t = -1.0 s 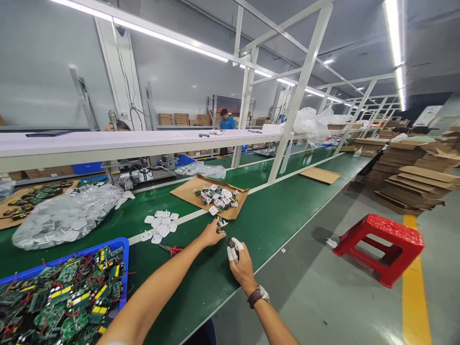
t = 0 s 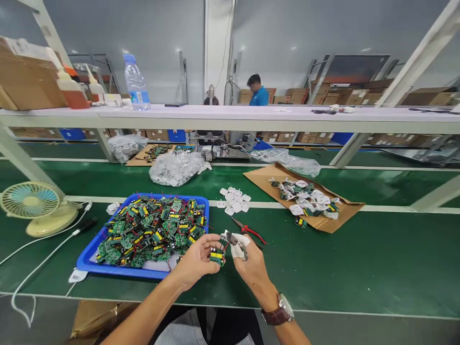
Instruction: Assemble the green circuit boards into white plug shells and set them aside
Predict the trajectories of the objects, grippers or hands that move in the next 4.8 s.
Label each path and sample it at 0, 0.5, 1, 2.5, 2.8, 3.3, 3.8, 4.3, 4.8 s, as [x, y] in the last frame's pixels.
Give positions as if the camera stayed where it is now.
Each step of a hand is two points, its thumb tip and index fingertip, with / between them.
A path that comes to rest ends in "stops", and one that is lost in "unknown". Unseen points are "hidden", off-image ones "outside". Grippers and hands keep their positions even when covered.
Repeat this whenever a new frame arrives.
small dark-handled cutters: [236, 243] [219, 242] [216, 245] [218, 256] [228, 253] [222, 258] [224, 267] [225, 263] [220, 264]
green circuit board with yellow transformer: [216, 256] [199, 266] [188, 253] hidden [198, 279] hidden hidden hidden hidden
white plug plate: [224, 238] [204, 241] [196, 237] [198, 246] [204, 253] [202, 252] [203, 254] stops
left hand: [224, 267]/[219, 239] [212, 248]/[209, 263] [199, 240]/[204, 253] [201, 250]/[202, 270] [202, 252]/[205, 275] [203, 257]/[208, 274] [204, 260]/[205, 277] [205, 262]/[208, 278] [206, 261]/[209, 280]
right hand: [236, 246]/[231, 235] [216, 243]/[211, 236] [228, 246]/[225, 248] [229, 260]/[222, 257] [223, 257]/[219, 246] [236, 262]/[236, 273] [227, 273]/[219, 262] [240, 265]/[231, 263] [233, 267]/[233, 278]

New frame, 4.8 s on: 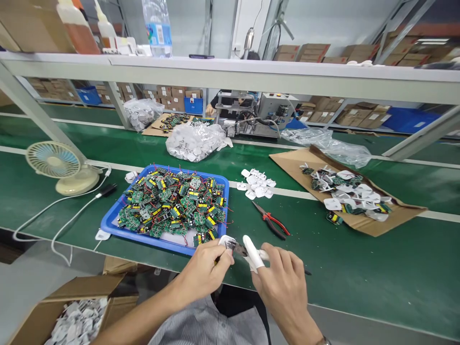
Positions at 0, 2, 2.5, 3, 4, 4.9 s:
small dark-handled cutters: [243, 252] hidden hidden [324, 251] [333, 256] [327, 249]
white plug plate: [227, 242] [179, 171] hidden hidden hidden hidden
green circuit board with white plug plate: [333, 212] [333, 212] [333, 212] [333, 212] [319, 208] [289, 225]
left hand: [230, 248]/[231, 268] [195, 192]/[187, 174] [191, 159]/[196, 152] [250, 180]/[250, 174] [318, 209]/[322, 204] [312, 236]/[300, 219]

